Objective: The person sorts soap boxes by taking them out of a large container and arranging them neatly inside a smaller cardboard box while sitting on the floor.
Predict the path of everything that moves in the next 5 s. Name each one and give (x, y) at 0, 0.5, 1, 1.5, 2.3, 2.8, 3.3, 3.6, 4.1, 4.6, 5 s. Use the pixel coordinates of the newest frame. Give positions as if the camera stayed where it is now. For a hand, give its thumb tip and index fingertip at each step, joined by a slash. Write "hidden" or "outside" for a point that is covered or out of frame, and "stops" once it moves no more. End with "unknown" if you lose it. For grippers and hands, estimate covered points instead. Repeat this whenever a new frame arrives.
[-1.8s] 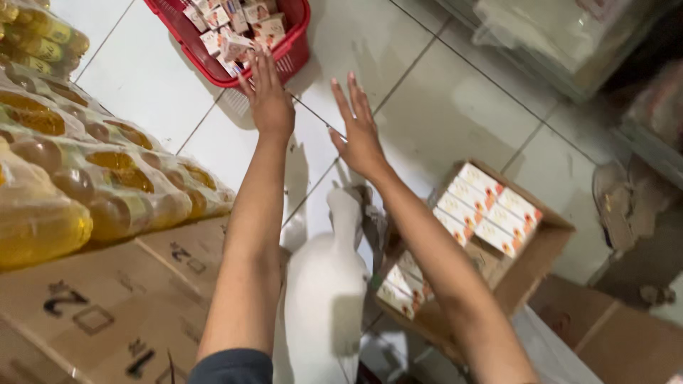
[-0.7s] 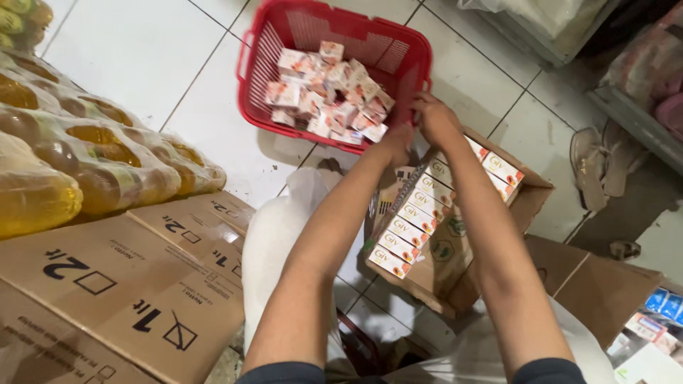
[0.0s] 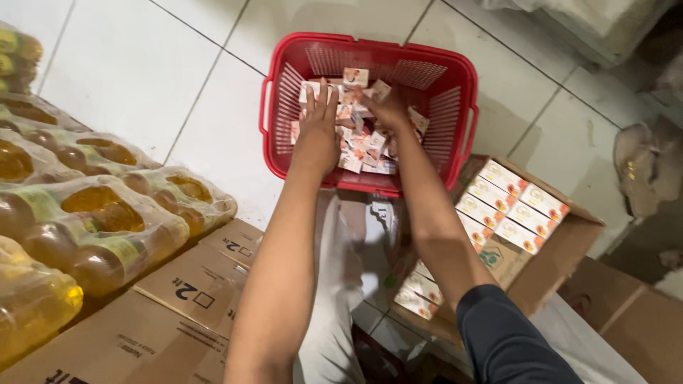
white Giv soap box: hidden hidden hidden (524, 289) (625, 335) (563, 296) (531, 269) (526, 266) (531, 271) (520, 262) (521, 256)
white Giv soap box: hidden hidden hidden (524, 214) (592, 304) (566, 235) (581, 241) (578, 245) (580, 247) (590, 247) (579, 241)
white Giv soap box: hidden hidden hidden (557, 232) (556, 299) (536, 231) (552, 232) (551, 233) (555, 234) (561, 236) (550, 229)
left hand: (338, 135)/(335, 90) (338, 139)/(332, 96) (340, 138)/(341, 95) (535, 232)/(528, 199) (589, 322)/(565, 272) (557, 245)/(546, 225) (576, 252)/(563, 226) (577, 254)/(562, 230) (578, 257)/(563, 229) (588, 262)/(570, 231) (575, 256)/(552, 220)
right hand: (360, 102)/(392, 87) (361, 125)/(397, 98) (369, 115)/(403, 93) (557, 245)/(553, 209) outside/(642, 321) (564, 314)/(596, 298) (529, 289)/(557, 280) (531, 281)/(549, 275) (530, 287)/(554, 282) (526, 282)/(546, 272) (524, 272)/(558, 267)

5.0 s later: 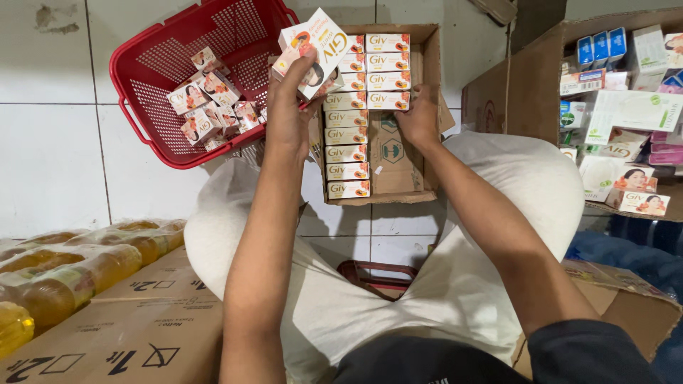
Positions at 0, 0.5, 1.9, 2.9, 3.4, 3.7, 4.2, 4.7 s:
white Giv soap box: (317, 49) (378, 79) (383, 153) (383, 122) (385, 123) (389, 122) (389, 111) (389, 111)
white Giv soap box: (290, 58) (361, 45) (323, 68) (322, 70) (330, 74) (339, 76) (400, 85) (413, 128)
left hand: (307, 61)/(302, 51) (387, 106)/(336, 39) (311, 64)/(316, 53) (314, 66)/(319, 56) (323, 71)/(326, 61) (331, 72)/(334, 60) (386, 104)/(375, 65) (366, 135)/(363, 90)
right hand: (397, 111)/(416, 87) (394, 100)/(398, 61) (393, 137)/(390, 130) (391, 134)/(404, 95) (396, 133)/(419, 94) (401, 131)/(421, 92) (403, 116)/(413, 74) (429, 135)/(420, 115)

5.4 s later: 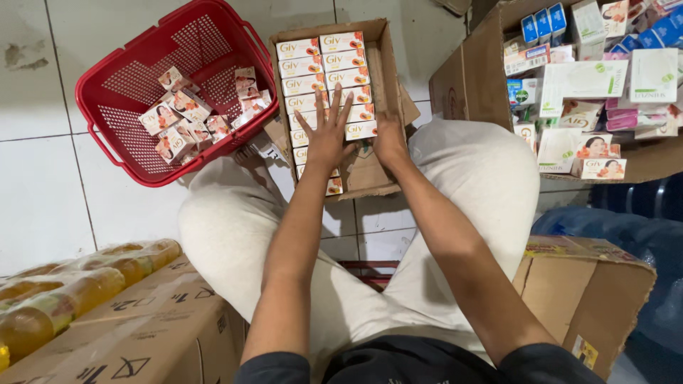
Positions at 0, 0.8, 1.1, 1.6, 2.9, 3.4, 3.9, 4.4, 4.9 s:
white Giv soap box: hidden hidden hidden hidden (182, 122) (182, 122) (172, 120) (174, 133) (168, 137)
bunch of white Giv soap boxes: hidden hidden hidden hidden (143, 143) (137, 144) (154, 142) (155, 155) (146, 160)
left hand: (357, 150)/(352, 94) (362, 145)/(332, 87) (353, 136)/(339, 89) (353, 135)/(336, 90) (173, 164)/(146, 137) (161, 176)/(123, 134) (153, 148)/(120, 123) (150, 167)/(126, 145) (154, 179)/(114, 151)
right hand: (377, 133)/(375, 115) (380, 133)/(382, 86) (380, 123)/(356, 73) (372, 122)/(352, 77) (196, 138)/(195, 104) (172, 147)/(179, 116) (149, 111)/(157, 119) (125, 106)/(147, 126) (124, 131)/(143, 139)

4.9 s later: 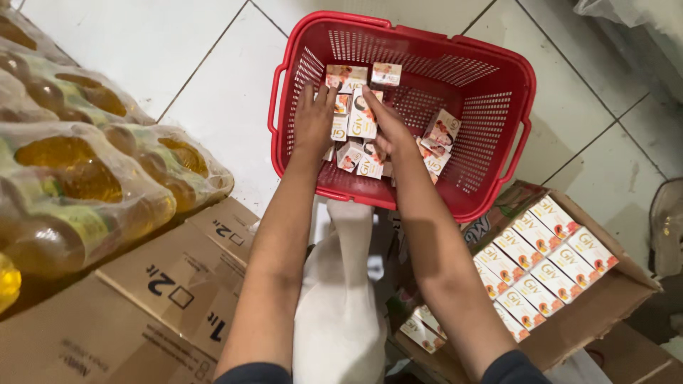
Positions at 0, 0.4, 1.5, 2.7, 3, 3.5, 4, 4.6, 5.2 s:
white Giv soap box: (364, 112) (418, 146) outside (485, 325) (484, 323) (478, 323) (487, 333) (492, 334) (502, 331)
bunch of white Giv soap boxes: (336, 115) (365, 105) (585, 346) (606, 372) (579, 346) (591, 353) (603, 364) (603, 364) (593, 359)
white Giv soap box: hidden (455, 132) outside stops
left hand: (321, 133)/(331, 85) (380, 151)/(351, 93) outside/(592, 325) outside/(622, 350) outside/(597, 330) outside/(600, 330) outside/(609, 346) outside/(627, 349) outside/(602, 343)
right hand: (364, 90)/(357, 101) (428, 145)/(438, 133) outside (489, 357)/(519, 356) (489, 350)/(515, 348) (481, 347)/(514, 347) (483, 353)/(532, 350) (491, 353)/(527, 353) (498, 348)/(535, 345)

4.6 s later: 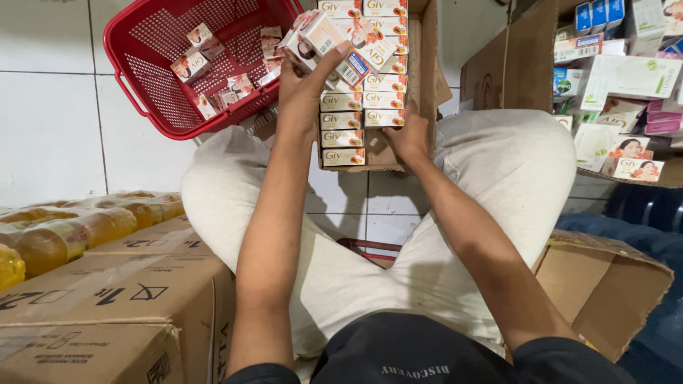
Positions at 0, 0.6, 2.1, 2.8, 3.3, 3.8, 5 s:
bunch of white Giv soap boxes: (326, 49) (327, 54) (383, 83) (391, 95) (397, 59) (388, 94) (412, 104)
left hand: (341, 52)/(321, 28) (345, 59)/(324, 41) (340, 54)/(347, 53) (369, 83)/(364, 83) (376, 76)/(357, 68) (357, 65)/(362, 65) (395, 140)/(391, 72)
right hand: (383, 126)/(401, 103) (386, 120)/(400, 93) (400, 87)/(400, 55) (407, 93)/(404, 56) (401, 83)/(417, 36) (414, 125)/(404, 89) (423, 137)/(401, 69)

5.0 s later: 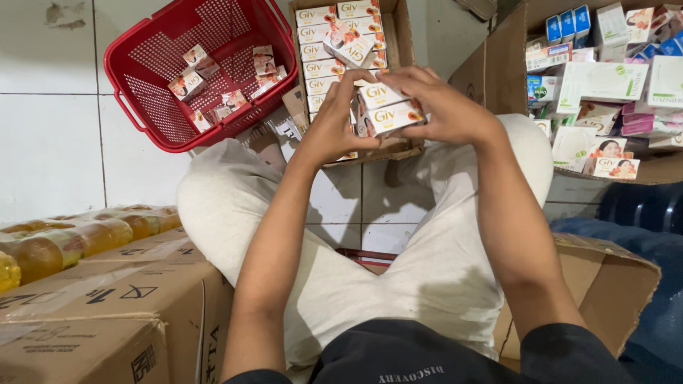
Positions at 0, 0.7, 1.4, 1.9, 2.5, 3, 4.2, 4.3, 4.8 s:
bunch of white Giv soap boxes: (388, 107) (366, 140) (371, 143) stops
white Giv soap box: (349, 45) (349, 45) (349, 45) (349, 45) (351, 44) (356, 60) (387, 15) (389, 17) (382, 28)
left hand: (377, 143)/(370, 79) (346, 132)/(344, 99) (359, 151)/(355, 108) (334, 119)/(337, 86) (305, 115)/(302, 82) (331, 48)/(314, 35) (371, 98)/(361, 66) (371, 97)/(362, 66) (395, 82)/(403, 32)
right hand: (404, 139)/(379, 76) (380, 155)/(376, 101) (386, 135)/(382, 110) (379, 87)/(387, 74) (379, 42)/(360, 56) (382, 46)/(365, 53) (383, 37)/(390, 23) (388, 50)/(390, 28) outside

